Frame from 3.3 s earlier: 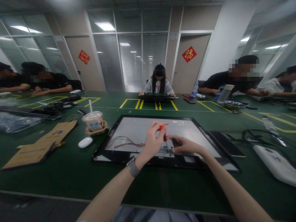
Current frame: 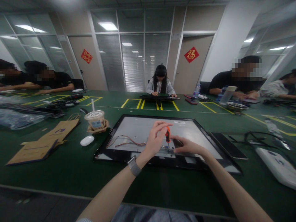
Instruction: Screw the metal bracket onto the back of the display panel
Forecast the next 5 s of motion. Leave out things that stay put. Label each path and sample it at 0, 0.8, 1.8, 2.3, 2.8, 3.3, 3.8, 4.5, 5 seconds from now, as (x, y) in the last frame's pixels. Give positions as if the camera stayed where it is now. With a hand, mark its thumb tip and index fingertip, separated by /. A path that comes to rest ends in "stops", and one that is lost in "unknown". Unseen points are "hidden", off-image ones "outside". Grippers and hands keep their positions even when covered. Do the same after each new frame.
left hand: (167, 128)/(173, 127) (172, 132)/(174, 129) (170, 130)/(174, 127) (172, 131)/(175, 130) (166, 128)/(173, 124) (168, 128)/(173, 123) stops

